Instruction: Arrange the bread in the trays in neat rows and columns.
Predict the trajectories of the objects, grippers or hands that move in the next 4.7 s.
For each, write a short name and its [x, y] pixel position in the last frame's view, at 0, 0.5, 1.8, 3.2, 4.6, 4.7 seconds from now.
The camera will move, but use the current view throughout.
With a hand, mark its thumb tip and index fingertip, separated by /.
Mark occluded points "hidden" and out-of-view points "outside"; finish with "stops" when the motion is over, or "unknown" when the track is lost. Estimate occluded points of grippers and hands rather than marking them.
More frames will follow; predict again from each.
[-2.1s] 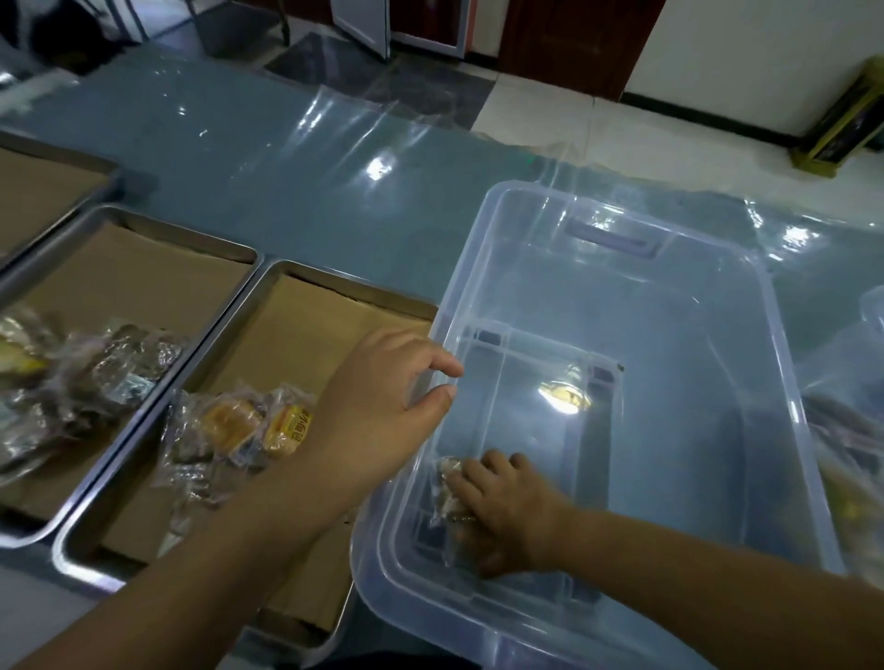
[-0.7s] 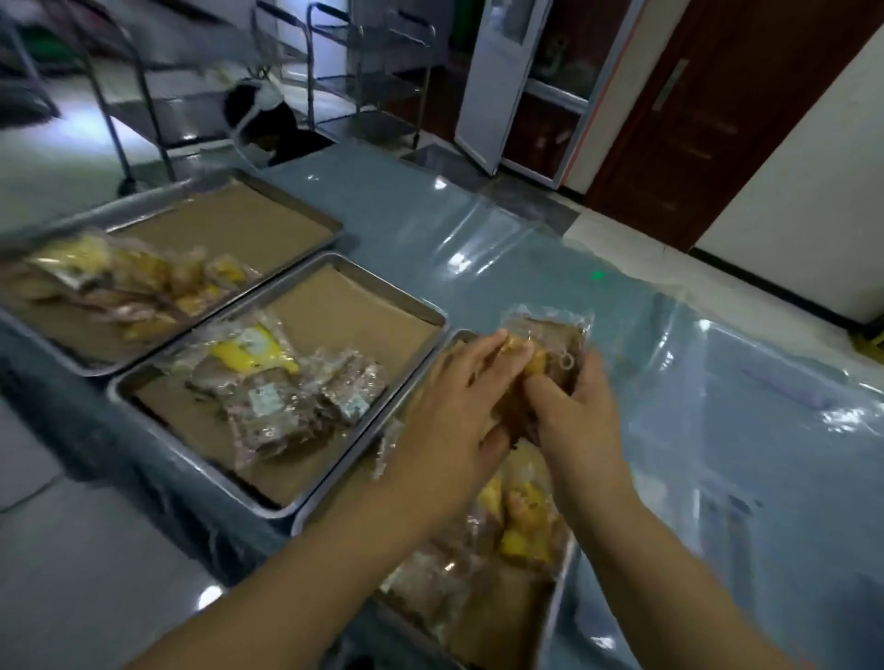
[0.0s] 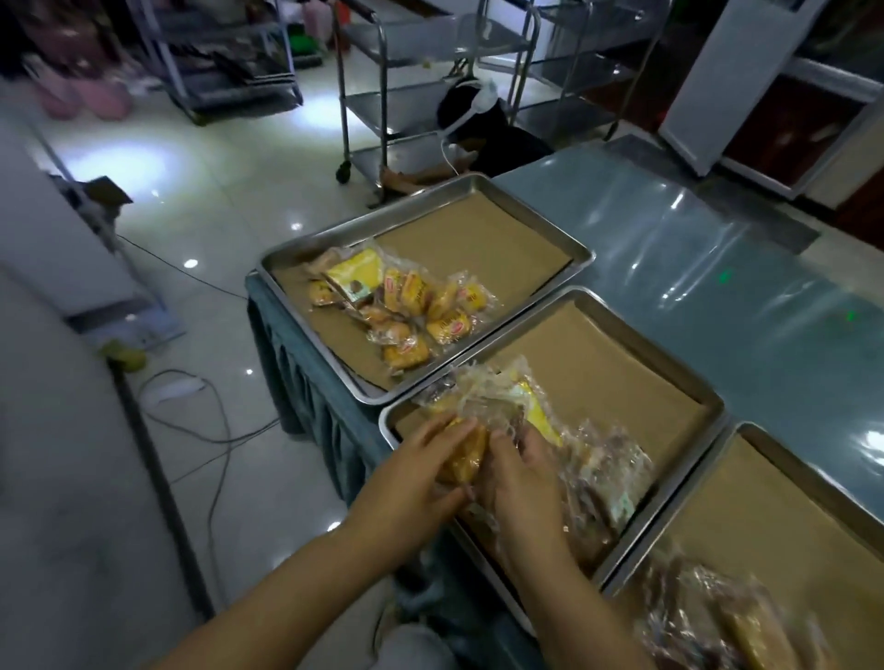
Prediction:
small wrapped yellow bun: hidden hidden [410, 260] [457, 224] [467, 202] [467, 202]
small wrapped yellow bun: hidden hidden [427, 268] [488, 245] [491, 222] [491, 222]
small wrapped yellow bun: [463, 453] [394, 331] hidden [390, 342] stops
wrapped brown bread slice: [497, 421] [452, 335] hidden hidden hidden hidden
left hand: [474, 489]/[484, 414] [380, 334]/[391, 292] [365, 301]/[384, 280] [454, 214]/[457, 202] [457, 237]/[474, 227] [454, 243]/[453, 247]
right hand: [492, 427]/[479, 420] [464, 326]/[466, 327] [416, 330]/[452, 321] [493, 251]/[506, 254] [487, 260]/[495, 249] [483, 267]/[485, 267]

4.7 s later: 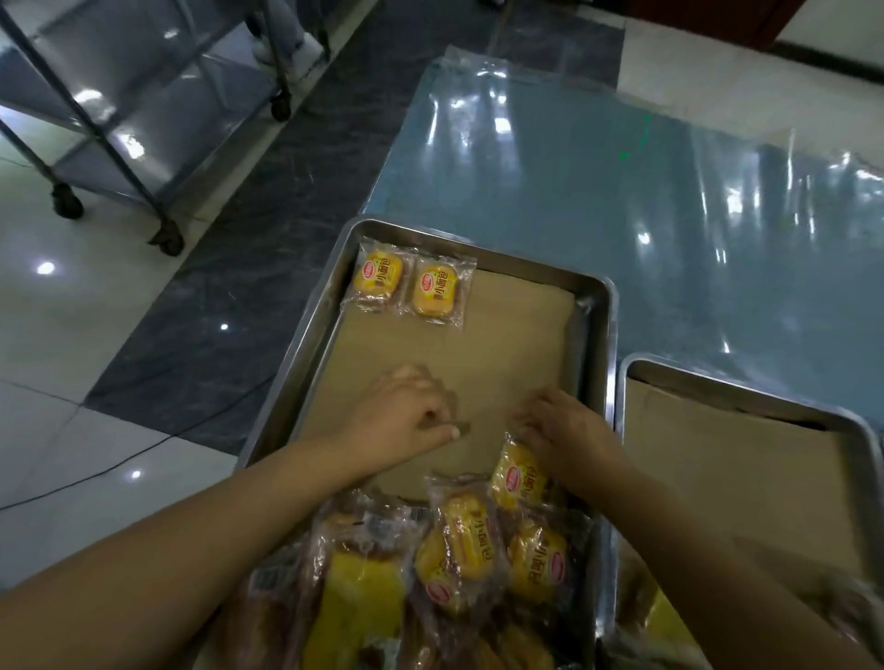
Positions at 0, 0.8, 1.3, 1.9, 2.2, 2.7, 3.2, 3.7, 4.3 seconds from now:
small wrapped yellow bun: hidden [460, 366] [497, 307] [496, 297] [494, 301] stops
small wrapped yellow bun: [518, 475] [554, 416] [553, 378] [551, 327] [552, 316] stops
small wrapped yellow bun: [439, 569] [439, 569] [439, 569] [439, 569] [439, 569] [439, 569] [452, 589] [455, 462] [363, 381]
small wrapped yellow bun: [467, 532] [467, 532] [467, 532] [467, 532] [467, 532] [467, 532] [466, 520] [523, 453] [439, 399]
left hand: [462, 430]/[450, 420] [449, 392]/[439, 388] [504, 363]/[512, 365] [489, 333]/[510, 294] [483, 336]/[505, 298] [471, 381]/[490, 329] [458, 552]/[418, 521] [430, 419]/[432, 422] [362, 403]/[384, 357]
right hand: [516, 425]/[509, 412] [570, 411]/[582, 395] [569, 355]/[564, 331] [563, 329]/[556, 298] [549, 342]/[543, 317] [531, 388]/[518, 361] [478, 496]/[473, 475] [538, 458]/[548, 459] [455, 408]/[471, 367]

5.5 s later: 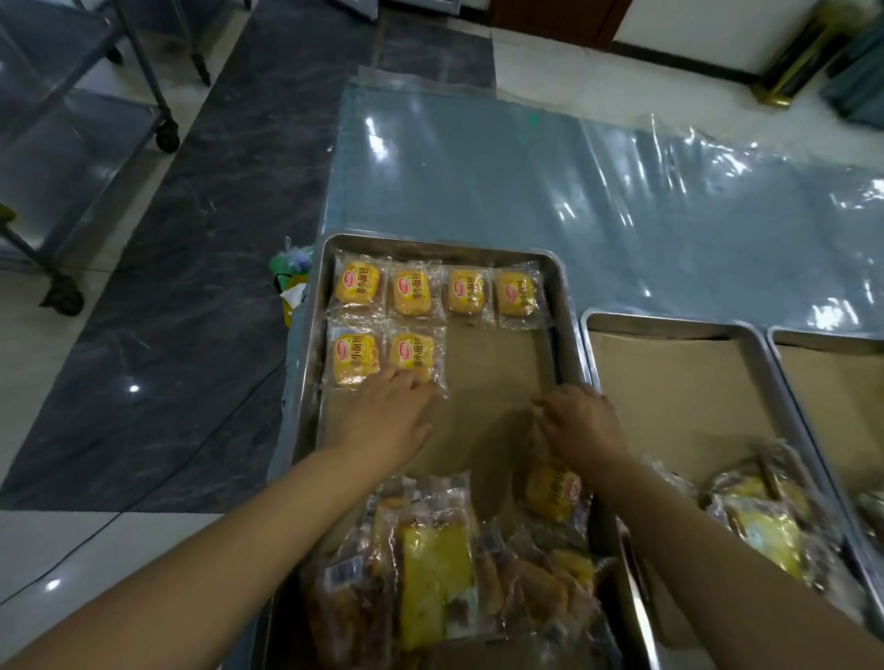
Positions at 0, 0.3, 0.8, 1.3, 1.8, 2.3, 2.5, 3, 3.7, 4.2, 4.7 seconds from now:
small wrapped yellow bun: [552, 490] [547, 501] [508, 382] [504, 379] [543, 365] [534, 348] stops
small wrapped yellow bun: hidden hidden [462, 508] [495, 425] [497, 341] [478, 349] stops
small wrapped yellow bun: hidden hidden hidden [480, 467] [523, 416] [523, 416] [523, 416] [498, 422] [392, 452] [346, 431] [347, 435]
wrapped yellow cake slice: [437, 582] [437, 582] [437, 582] [437, 582] [437, 582] [437, 582] [437, 582] [437, 582] [437, 582] [437, 582] [451, 620]
left hand: [435, 422]/[441, 382] [469, 468]/[468, 456] [458, 486]/[452, 472] [496, 413]/[492, 400] [496, 355]/[503, 348] [485, 406]/[485, 377] [474, 396]/[479, 369] [466, 412]/[446, 389] [348, 496]/[372, 490] [332, 491]/[344, 447] [387, 541]/[409, 493]
right hand: [543, 411]/[531, 400] [537, 456]/[559, 457] [536, 388]/[553, 391] [510, 417]/[492, 377] [555, 385]/[548, 368] [539, 378]/[536, 353] [527, 384]/[521, 346] [503, 440]/[491, 418] [417, 469]/[414, 453] [390, 448]/[374, 442] [433, 543]/[430, 535]

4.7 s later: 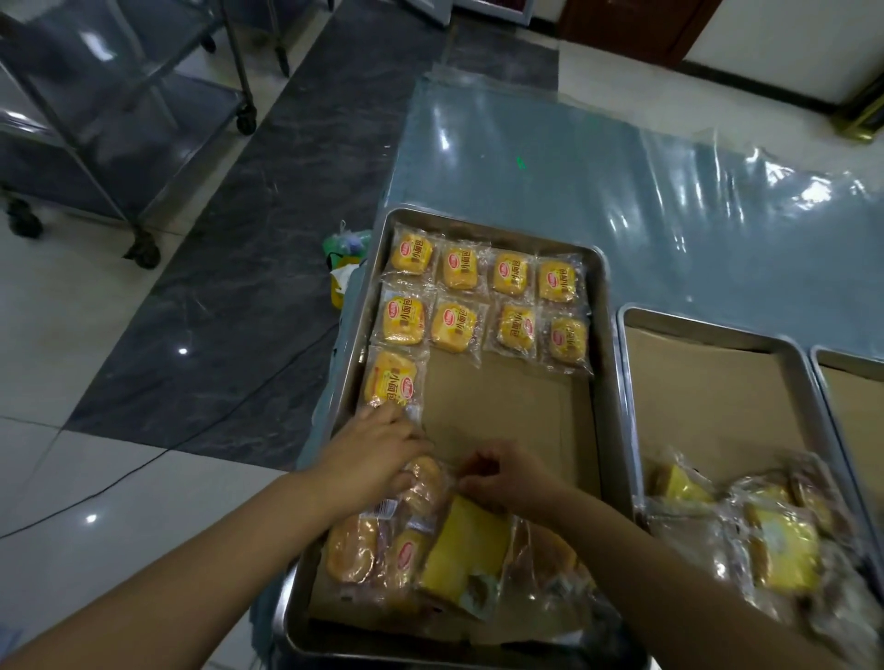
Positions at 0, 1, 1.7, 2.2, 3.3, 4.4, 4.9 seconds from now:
small wrapped yellow bun: [421, 486] [474, 411] [447, 404] [440, 389] [449, 391] stops
small wrapped yellow bun: [352, 546] [352, 546] [352, 546] [352, 546] [367, 507] [376, 447] [382, 456]
small wrapped yellow bun: [405, 562] [405, 562] [405, 562] [405, 562] [422, 524] [449, 468] [471, 462]
wrapped yellow cake slice: [466, 554] [485, 592] stops
left hand: [417, 475]/[440, 438] [437, 444]/[448, 414] [378, 425]/[399, 394] [384, 424]/[400, 390] [368, 517]/[370, 499] [383, 514]/[392, 476] [395, 497]/[396, 437]
right hand: [457, 483]/[455, 477] [488, 425]/[496, 396] [446, 419]/[463, 377] [450, 428]/[445, 381] [442, 508]/[452, 508] [453, 433]/[449, 438] [504, 482]/[497, 471]

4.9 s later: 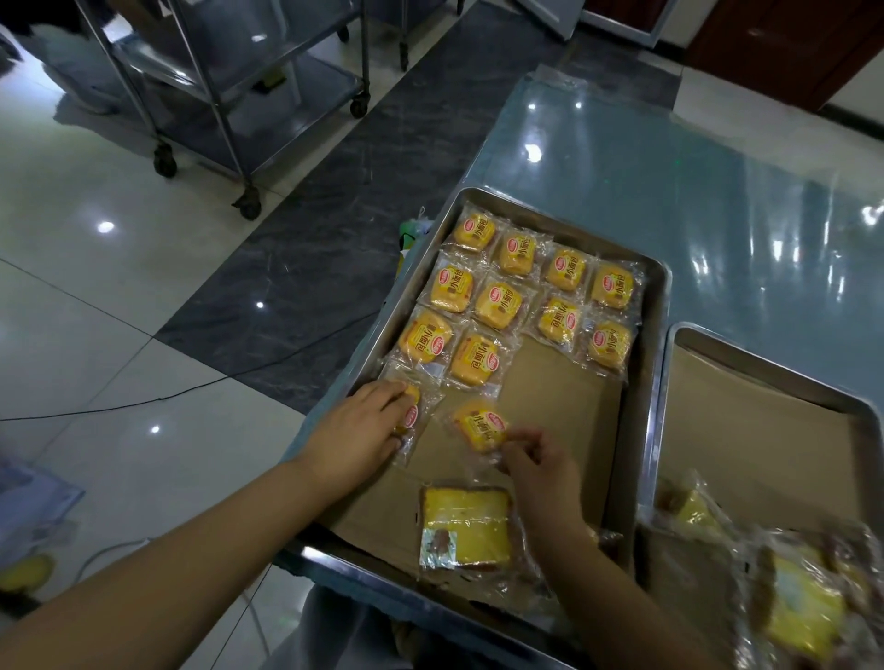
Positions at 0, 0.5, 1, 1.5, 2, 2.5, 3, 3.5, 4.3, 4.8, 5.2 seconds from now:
small wrapped yellow bun: [481, 427] [459, 433] [457, 429] stops
small wrapped yellow bun: hidden hidden hidden hidden hidden [498, 539] [498, 539] [498, 539] [498, 539] [503, 525] [568, 371]
small wrapped yellow bun: [544, 556] [544, 556] [544, 556] [544, 556] [544, 556] [544, 556] [544, 556] [544, 556] [544, 556] [528, 574] [526, 567]
wrapped yellow cake slice: [466, 526] [466, 526] [466, 526] [466, 526] [488, 557] [613, 490] [760, 409] [721, 388] [706, 390] stops
left hand: [403, 436]/[417, 384] [404, 434]/[417, 384] [404, 432]/[416, 381] [429, 465]/[442, 436] [478, 542]/[494, 480] [587, 468]/[601, 447] [687, 424]/[695, 400] [676, 430]/[688, 415] [536, 502]/[546, 467] [528, 494]/[530, 489] [557, 351]/[552, 348]
right hand: [506, 446]/[502, 434] [458, 449]/[464, 420] [471, 403]/[482, 368] [521, 438]/[515, 434] [511, 520]/[527, 521] [637, 518]/[637, 492] [780, 431]/[771, 427] [720, 436]/[715, 418] [576, 513]/[572, 499] [549, 530]/[548, 524] [549, 537]/[552, 532]

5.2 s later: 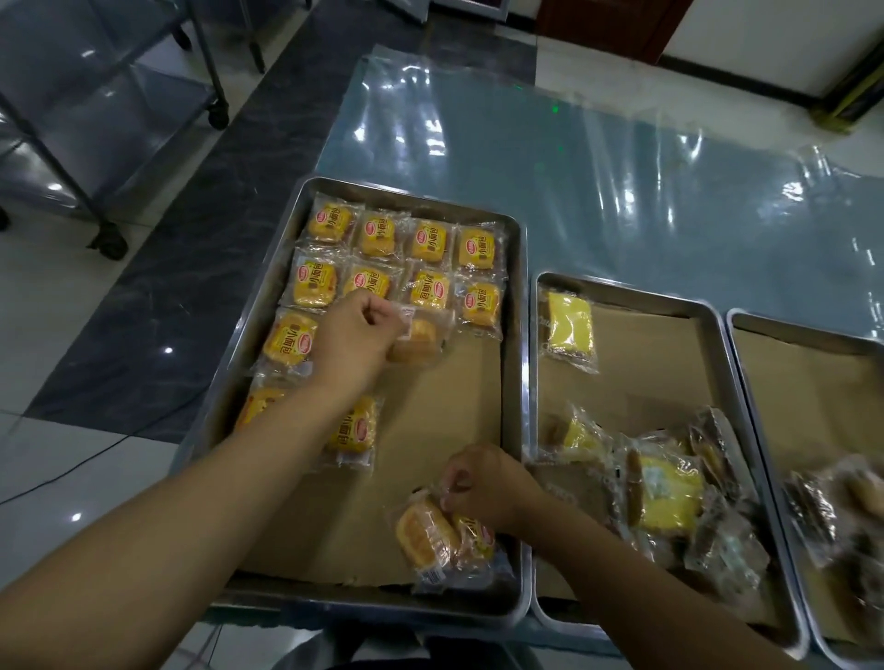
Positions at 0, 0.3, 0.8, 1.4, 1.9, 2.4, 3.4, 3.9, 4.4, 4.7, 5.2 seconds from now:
small wrapped yellow bun: [416, 336] [431, 366] [419, 355] stops
small wrapped yellow bun: [425, 535] [438, 489] [493, 374] [471, 370] stops
small wrapped yellow bun: [474, 540] [474, 540] [474, 540] [474, 540] [474, 540] [470, 527] [405, 426] stops
wrapped brown bread slice: [577, 497] [577, 497] [577, 497] [577, 497] [577, 497] [577, 497] [577, 497] [577, 497] [577, 497] [591, 525] [679, 454]
left hand: [404, 318]/[397, 317] [433, 410]/[435, 400] [415, 383]/[434, 344] [409, 382]/[425, 343] [407, 383]/[420, 340] [382, 440]/[382, 388] [339, 444]/[339, 395] [363, 434]/[358, 394] [556, 485]/[556, 420] [586, 508]/[580, 461] [665, 416]/[666, 393]
right hand: [440, 499]/[443, 494] [456, 468]/[460, 465] [507, 357]/[512, 359] [493, 406]/[490, 405] [486, 389]/[465, 365] [464, 517]/[472, 477] [394, 439]/[404, 422] [403, 447]/[401, 417] [586, 452]/[576, 436] [607, 482]/[590, 454] [683, 459]/[673, 428]

